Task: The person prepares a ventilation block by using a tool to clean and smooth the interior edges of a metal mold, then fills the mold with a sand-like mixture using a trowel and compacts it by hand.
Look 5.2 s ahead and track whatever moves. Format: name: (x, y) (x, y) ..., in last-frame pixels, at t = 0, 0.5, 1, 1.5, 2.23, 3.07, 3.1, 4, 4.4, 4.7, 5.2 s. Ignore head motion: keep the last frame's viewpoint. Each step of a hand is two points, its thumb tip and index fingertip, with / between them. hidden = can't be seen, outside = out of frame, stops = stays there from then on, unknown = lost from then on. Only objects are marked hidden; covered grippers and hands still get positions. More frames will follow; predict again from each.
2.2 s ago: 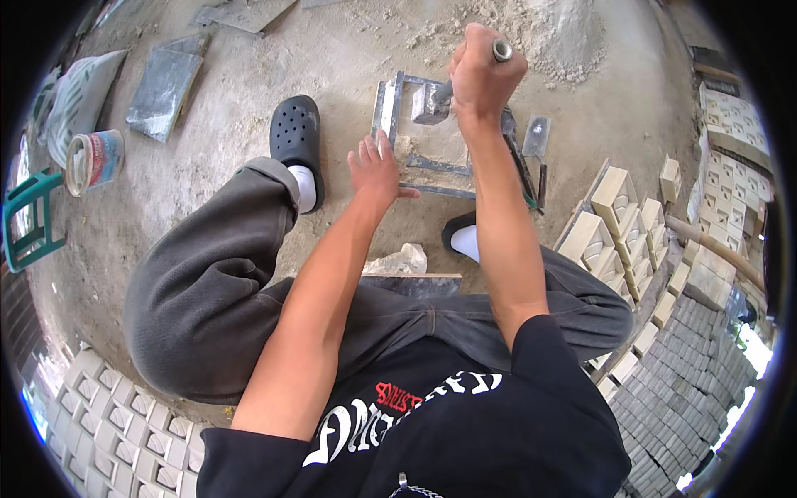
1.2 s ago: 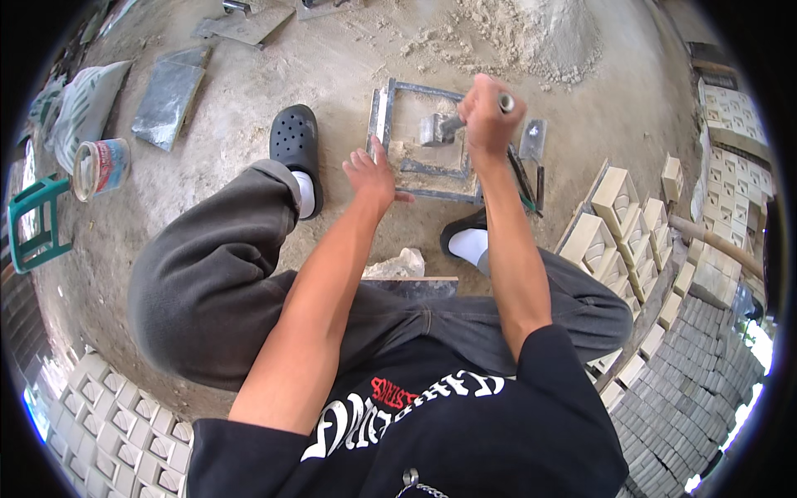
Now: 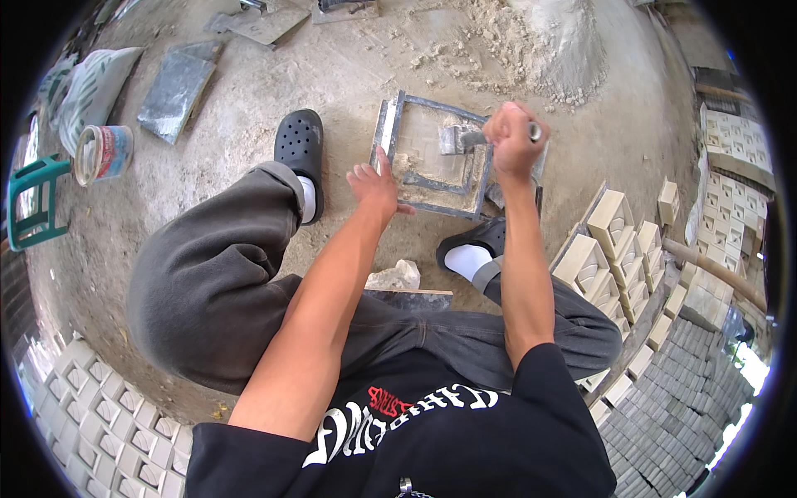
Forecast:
metal tamper with gray pipe handle: (478, 138) (481, 142) (478, 141) (458, 121) (478, 117) (459, 114) (458, 112) (450, 109) (449, 110) (443, 106) (451, 116)
right hand: (508, 105)/(508, 135) (501, 109)/(495, 139) (501, 108)/(496, 137) (481, 85)/(473, 116) (507, 76)/(502, 104) (494, 81)/(486, 108) (490, 79)/(483, 105) (486, 80)/(476, 106) (482, 83)/(475, 110) (474, 72)/(468, 101) (481, 84)/(471, 111)

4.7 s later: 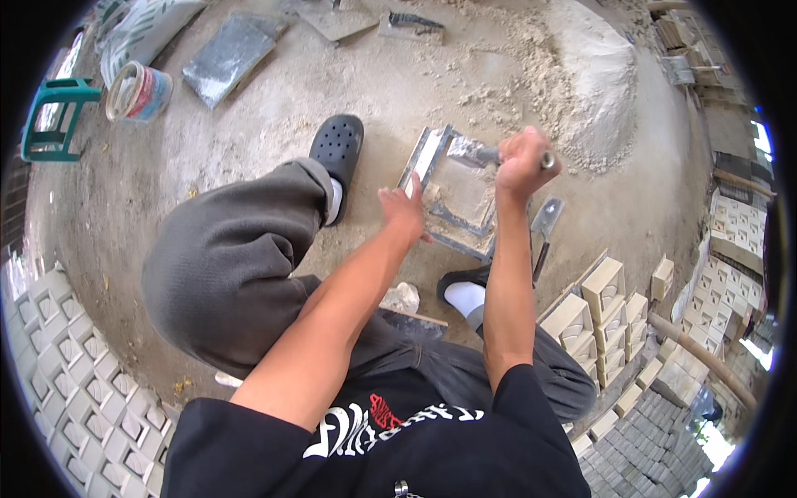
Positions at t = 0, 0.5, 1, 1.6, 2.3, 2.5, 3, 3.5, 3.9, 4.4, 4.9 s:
metal tamper with gray pipe handle: (491, 154) (495, 165) (498, 168) (512, 194) (517, 195) (511, 196) (511, 213) (501, 223) (502, 227) (514, 227) (495, 225)
right hand: (526, 131)/(514, 155) (528, 143)/(513, 164) (528, 145)/(520, 170) (538, 178)/(528, 199) (552, 178)/(540, 200) (541, 174)/(530, 196) (540, 201)/(528, 222) (533, 207)/(521, 231) (536, 212)/(523, 235) (554, 215)/(535, 234) (527, 213)/(512, 233)

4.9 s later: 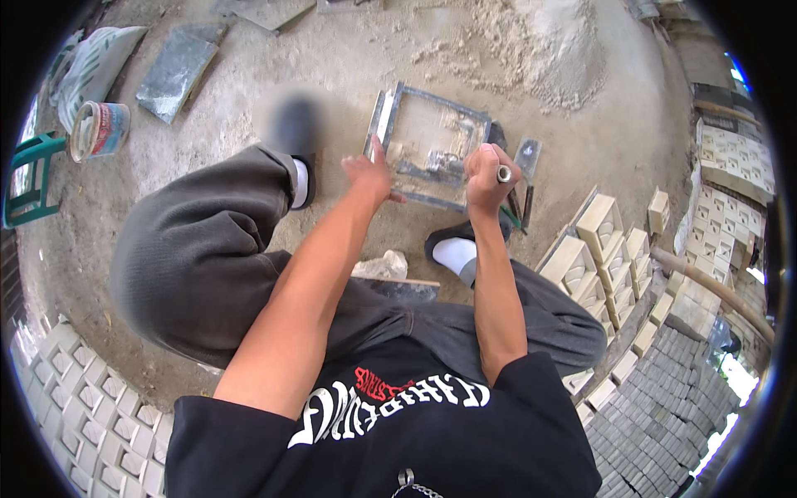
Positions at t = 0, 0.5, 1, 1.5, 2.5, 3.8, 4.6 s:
metal tamper with gray pipe handle: (462, 167) (461, 160) (458, 159) (446, 153) (444, 156) (446, 144) (451, 147)
right hand: (493, 149)/(482, 173) (496, 126)/(486, 153) (497, 141)/(485, 166) (484, 129)/(476, 154) (480, 132)/(472, 159) (485, 125)/(472, 152) (497, 119)/(483, 146)

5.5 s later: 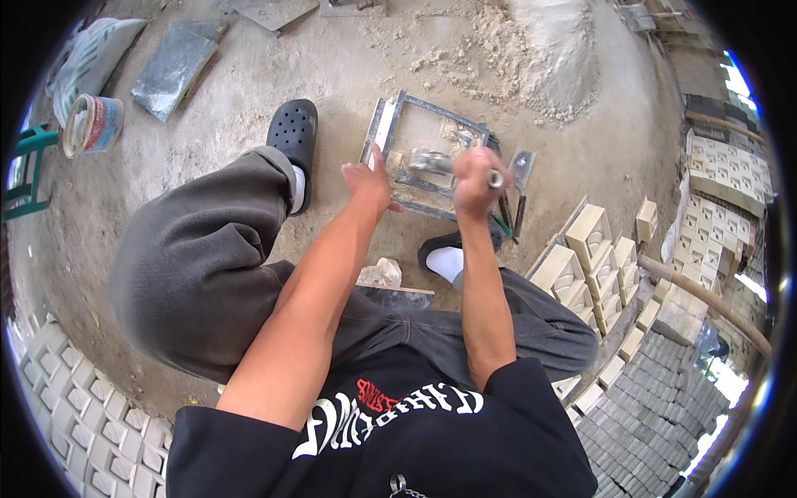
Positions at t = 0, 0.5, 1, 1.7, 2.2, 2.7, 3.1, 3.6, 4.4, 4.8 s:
metal tamper with gray pipe handle: (448, 166) (455, 167) (462, 172) (473, 143) (477, 158) (483, 165) (469, 162) (476, 150) (469, 137) (472, 135)
left hand: (401, 215)/(371, 143) (395, 213)/(365, 144) (397, 212)/(367, 141) (409, 167)/(369, 142) (401, 141)/(376, 129) (395, 142)/(380, 133) (395, 143)/(380, 134) (396, 145)/(380, 135) (393, 146)/(384, 134) (390, 150)/(385, 131)
right hand: (479, 148)/(471, 174) (485, 142)/(475, 167) (498, 157)/(488, 179) (483, 114)/(474, 134) (505, 145)/(489, 163) (525, 161)/(507, 182) (498, 156)/(486, 176) (510, 142)/(499, 166) (508, 122)/(496, 146) (510, 117)/(498, 142)

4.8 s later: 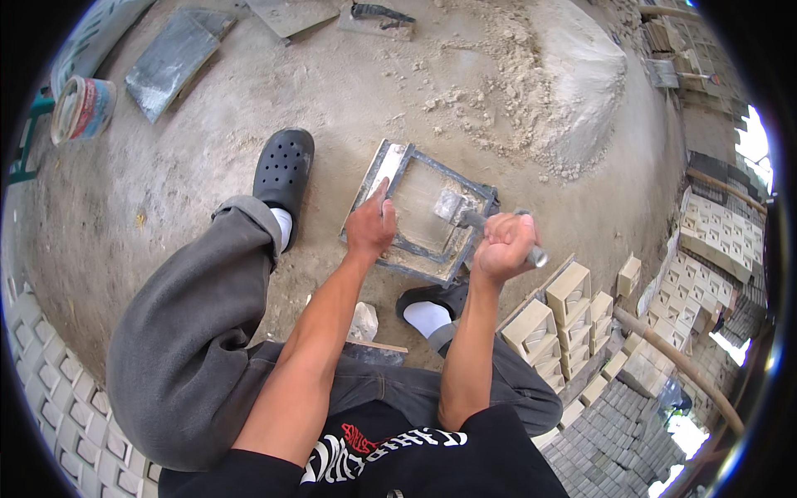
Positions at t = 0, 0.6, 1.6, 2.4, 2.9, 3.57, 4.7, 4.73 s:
metal tamper with gray pipe handle: (479, 223) (473, 201) (459, 188) (455, 199) (454, 194) (455, 218) (503, 336) (503, 336)
left hand: (388, 204)/(386, 180) (384, 206)/(385, 180) (384, 203)/(385, 177) (384, 203)/(385, 173) (386, 205)/(385, 178) (367, 193)/(373, 177) (405, 234)/(411, 193) (403, 233)/(409, 192)
right hand: (525, 211)/(505, 235) (518, 182)/(498, 208) (517, 168)/(498, 194) (507, 165)/(483, 190) (499, 175)/(476, 199) (473, 163)/(458, 186) (515, 312)/(505, 311) (512, 310)/(504, 311)

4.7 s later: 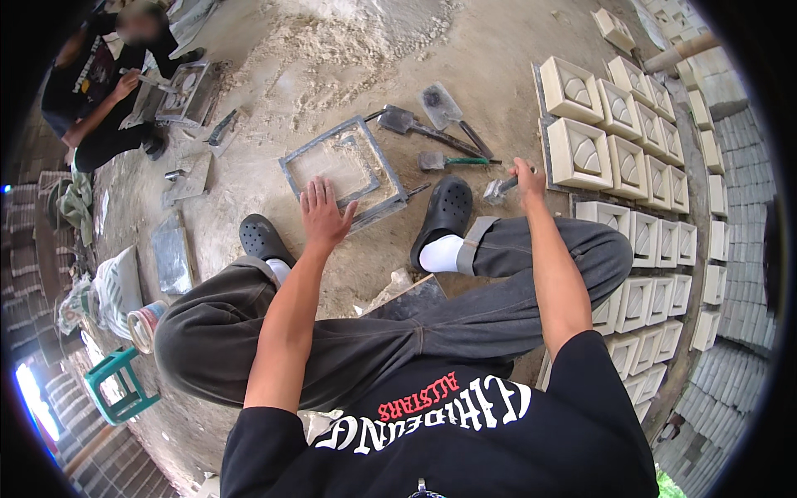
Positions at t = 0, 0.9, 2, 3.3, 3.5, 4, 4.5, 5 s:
small tamper with green handle: (455, 162) (449, 164) (440, 155) (276, 210) (274, 212) (257, 220) (252, 214) (264, 211)
left hand: (351, 204)/(324, 180) (284, 208)/(272, 204) (298, 218)/(276, 213) (313, 206)/(327, 212) (313, 205)/(327, 209) (309, 208)/(322, 214) (324, 207)/(302, 197) (351, 215)/(307, 198)
right hand: (513, 157)/(510, 166) (472, 172)/(472, 171) (463, 161)/(469, 159) (310, 145)/(320, 181) (291, 151)/(313, 177) (280, 151)/(301, 186) (279, 138)/(297, 175) (290, 139)/(307, 178)

